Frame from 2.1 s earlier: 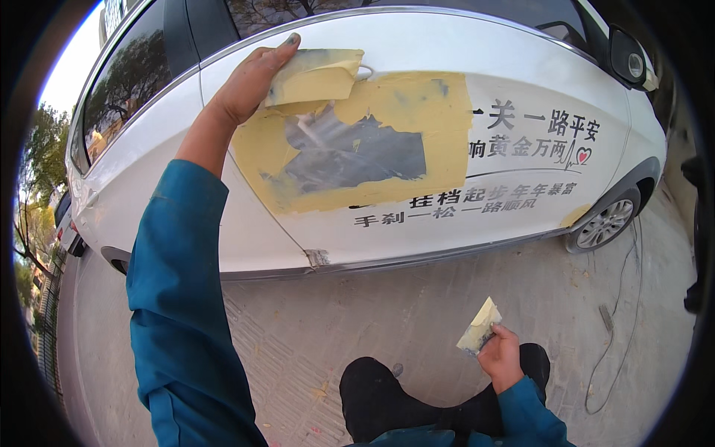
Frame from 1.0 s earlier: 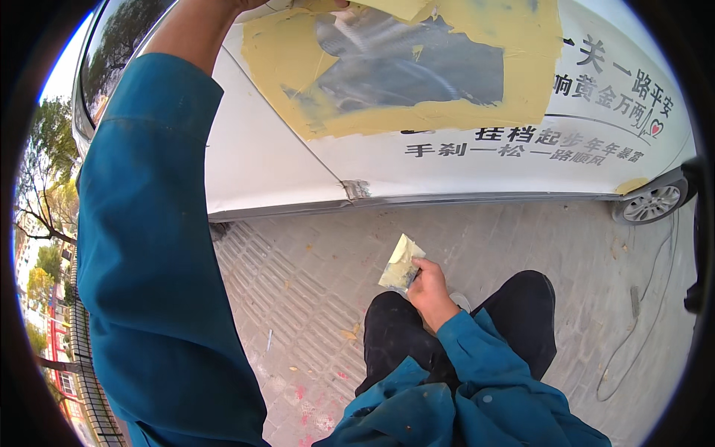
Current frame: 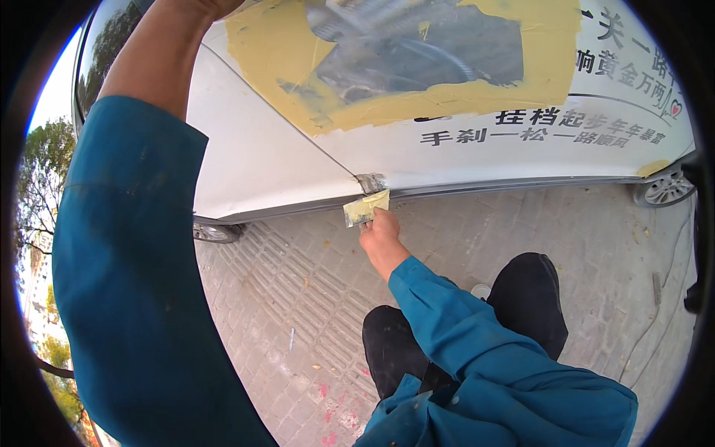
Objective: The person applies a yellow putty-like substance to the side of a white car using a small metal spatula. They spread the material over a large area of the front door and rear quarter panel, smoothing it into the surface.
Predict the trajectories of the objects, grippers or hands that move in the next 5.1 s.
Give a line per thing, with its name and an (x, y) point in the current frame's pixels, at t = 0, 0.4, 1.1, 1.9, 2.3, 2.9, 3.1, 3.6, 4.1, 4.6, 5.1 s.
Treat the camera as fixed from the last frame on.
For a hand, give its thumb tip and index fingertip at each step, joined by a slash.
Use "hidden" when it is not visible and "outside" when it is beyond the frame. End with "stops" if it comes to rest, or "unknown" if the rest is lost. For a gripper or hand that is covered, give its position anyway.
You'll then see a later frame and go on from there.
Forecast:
small metal putty spatula: (366, 208) (363, 205) (361, 195) (344, 176) (363, 201) (344, 179) (357, 223) (350, 264) (353, 265) (382, 250) (374, 204)
wide metal putty palette blade: hidden hidden hidden outside outside outside outside (338, 296) (325, 298) (285, 318) (309, 347)
right hand: (376, 207)/(375, 204) (372, 204)/(369, 204) (363, 190)/(364, 190) (340, 175)/(341, 176) (365, 203)/(363, 200) (350, 183)/(348, 184) (375, 225)/(366, 220) (366, 276)/(357, 259) (379, 274)/(358, 263) (390, 252)/(381, 246) (380, 206)/(383, 201)

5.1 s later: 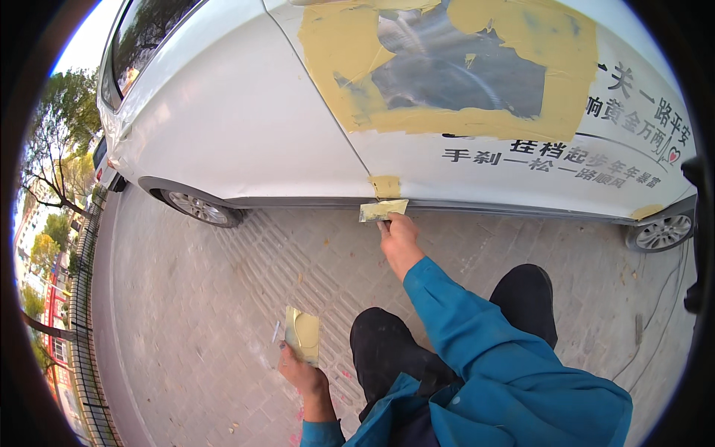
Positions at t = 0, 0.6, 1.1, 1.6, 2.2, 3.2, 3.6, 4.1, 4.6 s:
small metal putty spatula: (383, 210) (379, 198) (371, 178) (360, 242) (373, 254) (378, 189) (381, 193) (381, 201) (377, 201)
wide metal putty palette blade: (302, 335) (294, 343) (297, 345) (311, 334) (310, 325) (317, 342) (315, 348) stops
left hand: (280, 345)/(297, 337) (273, 352)/(289, 343) (275, 352)/(292, 344) (288, 344)/(303, 329) (285, 335)/(299, 317) (291, 349)/(306, 332) (288, 353)/(302, 336) stops
right hand: (389, 212)/(392, 208) (384, 194)/(387, 193) (382, 173)/(386, 175) (374, 249)/(367, 241) (384, 258)/(380, 248) (382, 198)/(385, 187) (383, 206)/(388, 200) (378, 210)/(385, 208) (373, 203)/(382, 204)

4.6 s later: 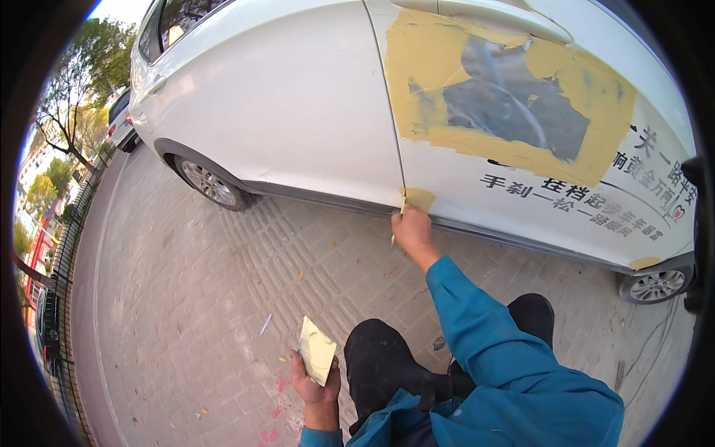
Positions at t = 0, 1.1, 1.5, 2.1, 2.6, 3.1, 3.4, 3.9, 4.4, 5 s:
small metal putty spatula: (401, 212) (331, 299) (378, 250) (377, 212) (379, 194) (374, 193) (375, 211) (370, 186) (399, 219) (402, 224)
wide metal putty palette blade: (316, 350) (317, 319) (291, 333) (292, 343) (292, 345) (294, 345) (297, 344) (296, 345) (303, 346) (304, 345)
left hand: (288, 350)/(307, 338) (291, 325)/(308, 307) (268, 337)/(285, 321) (270, 346)/(286, 332) (269, 348)/(285, 332) (270, 348)/(287, 333) (273, 346)/(290, 332) (272, 346)/(289, 334) (279, 346)/(296, 332) (278, 345)/(296, 332)
right hand: (397, 213)/(404, 215) (350, 314)/(332, 292) (385, 249)/(380, 249) (382, 214)/(380, 212) (381, 194)/(380, 199) (372, 201)/(368, 202) (378, 213)/(375, 213) (373, 192)/(368, 194) (404, 219)/(409, 221) (408, 219)/(412, 223)

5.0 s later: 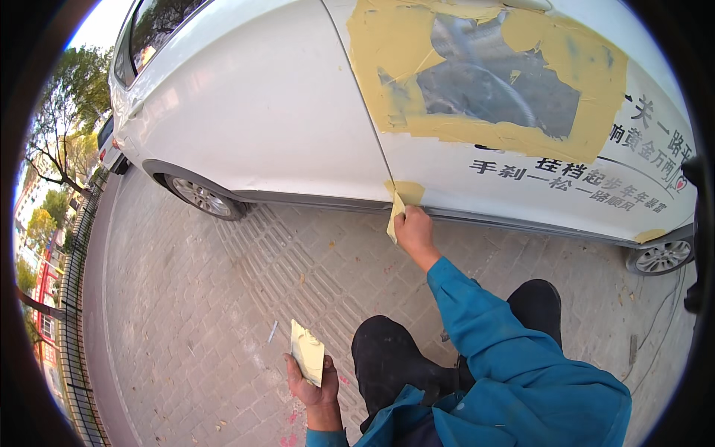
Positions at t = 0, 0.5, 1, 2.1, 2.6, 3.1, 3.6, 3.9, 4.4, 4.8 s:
small metal putty spatula: (395, 218) (403, 210) (410, 216) (407, 186) (395, 236) (413, 331) (386, 307) (370, 320) (519, 54) (453, 46)
wide metal putty palette blade: (307, 352) (307, 354) (317, 355) (320, 354) (322, 348) (374, 340) (360, 326) (334, 319) (349, 328) (341, 334)
left hand: (281, 355)/(298, 339) (283, 357)/(298, 341) (291, 358)/(306, 343) (293, 358)/(308, 342) (295, 349)/(311, 333) (338, 330)/(370, 315) (327, 326)/(354, 309) (305, 326)/(328, 310) (317, 327)/(338, 317) (308, 334)/(328, 323)
right hand: (401, 213)/(405, 216) (405, 219)/(412, 219) (418, 215)/(421, 213) (416, 188)/(416, 186) (410, 225)/(413, 223) (395, 307)/(388, 312) (394, 311)/(391, 295) (399, 324)/(388, 309) (527, 84)/(525, 52) (462, 83)/(452, 52)

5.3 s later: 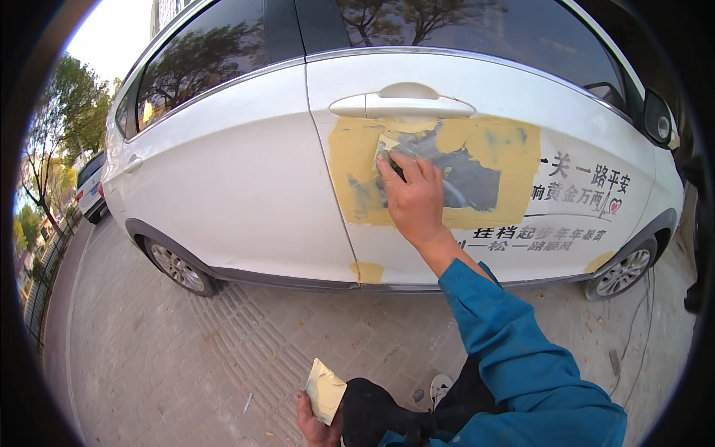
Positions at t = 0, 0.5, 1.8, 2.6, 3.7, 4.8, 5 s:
small metal putty spatula: (387, 153) (388, 135) (472, 142) (462, 161) (399, 276) (474, 162) (472, 184)
wide metal putty palette blade: (325, 390) (325, 390) (327, 389) (327, 391) (340, 370) (346, 372) (348, 371)
left hand: (293, 392)/(313, 379) (292, 392)/(314, 379) (296, 389)/(315, 379) (296, 391)/(315, 380) (308, 371)/(331, 359) (312, 371)/(337, 360) (313, 370)/(339, 360)
right hand: (395, 179)/(384, 158) (399, 154)/(390, 133) (465, 169)/(449, 150) (462, 182)/(447, 163) (418, 278)/(406, 256) (476, 187)/(459, 171) (475, 209)/(458, 192)

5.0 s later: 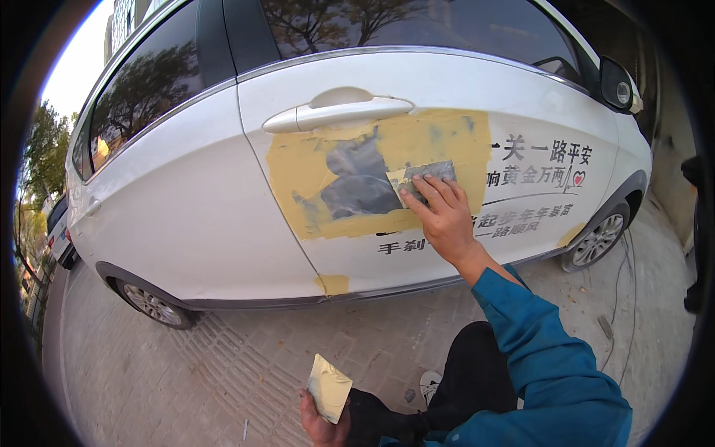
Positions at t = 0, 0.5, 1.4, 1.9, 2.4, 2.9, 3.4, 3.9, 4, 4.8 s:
small metal putty spatula: (421, 181) (402, 149) (352, 347) (373, 339) (371, 342) (382, 153) (389, 210) (363, 183) (367, 202) (353, 211)
wide metal putty palette blade: (328, 387) (332, 389) (337, 366) (346, 364) (312, 364) (330, 374) (329, 376) (329, 376) (330, 375) (326, 380)
left hand: (294, 391)/(317, 377) (297, 392)/(321, 376) (304, 373)/(328, 353) (325, 380)/(340, 367) (293, 384)/(314, 369) (308, 385)/(325, 377) (305, 387)/(322, 377) (304, 387)/(322, 377) (305, 386)/(322, 376) (300, 390)/(317, 381)
right hand: (429, 206)/(408, 192) (409, 179)/(390, 164) (380, 362)/(364, 345) (401, 352)/(378, 343) (395, 346)/(374, 340) (388, 176)/(366, 160) (392, 227)/(371, 211) (369, 203)/(345, 188) (374, 221)/(351, 207) (355, 230)/(336, 214)

